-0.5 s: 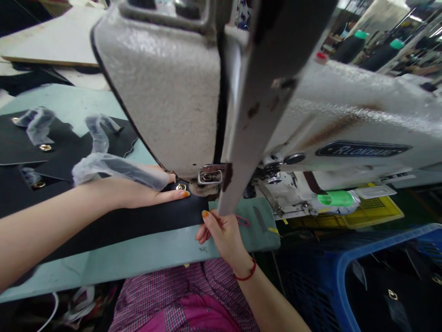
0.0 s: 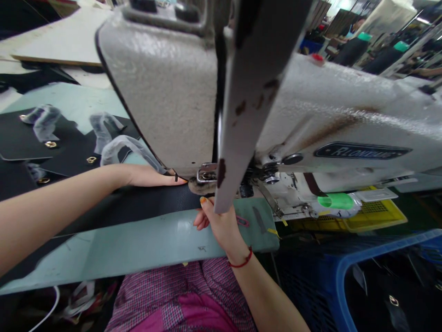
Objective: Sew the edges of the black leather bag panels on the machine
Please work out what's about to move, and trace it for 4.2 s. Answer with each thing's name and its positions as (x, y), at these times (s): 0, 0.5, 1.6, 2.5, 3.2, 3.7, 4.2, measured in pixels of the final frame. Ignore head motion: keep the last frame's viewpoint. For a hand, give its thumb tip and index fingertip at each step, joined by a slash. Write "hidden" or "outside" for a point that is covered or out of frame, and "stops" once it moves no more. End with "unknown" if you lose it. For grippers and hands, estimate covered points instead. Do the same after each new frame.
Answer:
black leather panel with wrapped handle: (121, 203) (132, 192) hidden (129, 242) (140, 249) (149, 253) (187, 271)
right hand: (201, 197)/(198, 218) (200, 189)/(194, 207) (200, 234)/(195, 247) (200, 235)/(196, 250) (202, 201)/(193, 216) (191, 195)/(197, 216) (198, 199)/(209, 216)

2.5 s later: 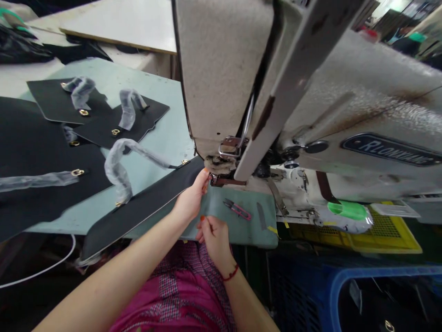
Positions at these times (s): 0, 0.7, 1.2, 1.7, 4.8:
black leather panel with wrapped handle: (142, 207) (150, 216) (158, 221) (188, 244) (157, 233)
left hand: (210, 171)/(207, 184) (187, 202)/(191, 198) (204, 151)/(202, 138) (210, 177)/(212, 166) (146, 200)/(153, 179)
right hand: (203, 218)/(197, 231) (211, 185)/(200, 198) (201, 178)/(204, 198) (208, 182)/(216, 200) (174, 244)/(178, 230)

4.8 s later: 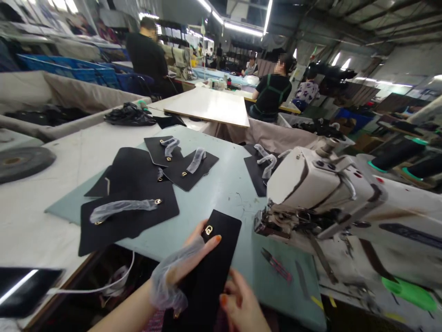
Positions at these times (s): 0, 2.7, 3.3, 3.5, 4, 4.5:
black leather panel with wrapped handle: (207, 272) (257, 195) stops
black leather panel with wrapped handle: (191, 169) (224, 220) (240, 203) (241, 209) (243, 204) (241, 208)
left hand: (215, 237)/(213, 219) (235, 251)/(232, 248) (251, 216)/(248, 212) (253, 214)/(249, 211) (250, 218)/(248, 221) (253, 221)/(251, 218)
right hand: (237, 284)/(229, 273) (249, 269)/(236, 279) (261, 227)/(247, 237) (262, 226)/(248, 235) (262, 226)/(249, 235) (258, 227)/(246, 240)

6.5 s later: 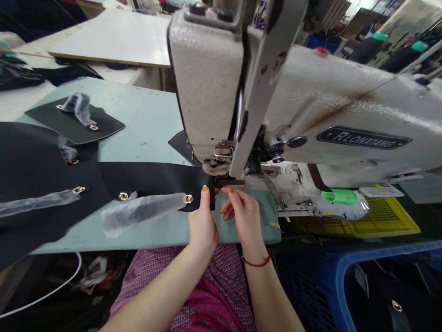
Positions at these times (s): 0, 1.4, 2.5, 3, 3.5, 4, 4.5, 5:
black leather panel with wrapped handle: (181, 146) (196, 128) hidden hidden hidden hidden hidden hidden
black leather panel with wrapped handle: (157, 186) (163, 202) (163, 202) (163, 202) (163, 200) (154, 206) (154, 195) (156, 189)
pink thread snips: hidden (211, 197) (192, 199) (221, 210) (246, 219) stops
left hand: (206, 188)/(211, 189) (188, 143)/(186, 144) unknown
right hand: (230, 190)/(221, 195) (208, 203)/(208, 202) (191, 208)/(191, 212) (228, 200)/(222, 197) (208, 196)/(204, 204) (211, 195)/(216, 212) (211, 183)/(218, 200) (209, 205)/(205, 218)

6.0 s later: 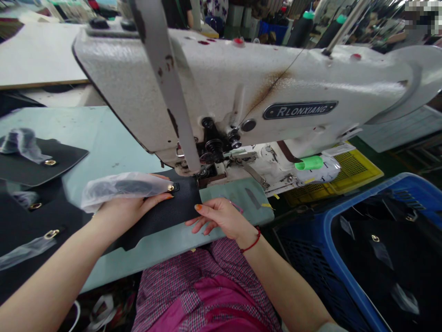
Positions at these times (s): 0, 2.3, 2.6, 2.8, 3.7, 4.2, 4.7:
black leather panel with wrapped handle: (135, 210) (146, 202) (153, 199) (152, 199) (152, 198) (149, 198) (144, 197)
left hand: (166, 193)/(167, 183) (161, 181)/(153, 187) (183, 218)/(185, 223) (185, 189)/(183, 203) (190, 187)/(188, 202) (189, 181)/(182, 197) (188, 177)/(182, 191)
right hand: (195, 205)/(197, 221) (191, 181)/(196, 200) (190, 181)/(195, 200) (190, 182)/(195, 199) (194, 188)/(202, 201) (200, 209)/(200, 217) (202, 219)/(200, 224)

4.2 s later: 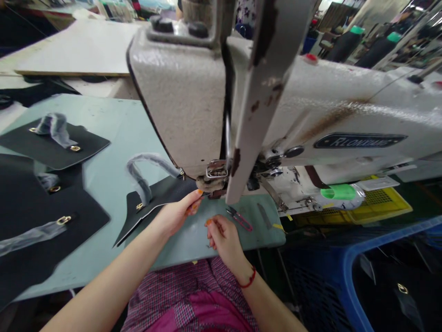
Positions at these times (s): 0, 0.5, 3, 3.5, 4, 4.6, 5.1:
black leather panel with wrapped handle: (159, 200) (154, 198) (198, 242) (200, 264) (200, 268) (197, 255) (196, 240)
left hand: (203, 191)/(193, 207) (202, 187)/(194, 200) (177, 225)/(172, 210) (200, 226)/(193, 217) (201, 225)/(193, 218) (199, 208)/(194, 202) (199, 194)/(197, 193)
right hand: (209, 222)/(207, 230) (209, 231)/(206, 236) (211, 241)/(218, 252) (210, 247)/(211, 258) (213, 246)/(217, 266) (210, 227)/(215, 244) (207, 210)/(213, 225)

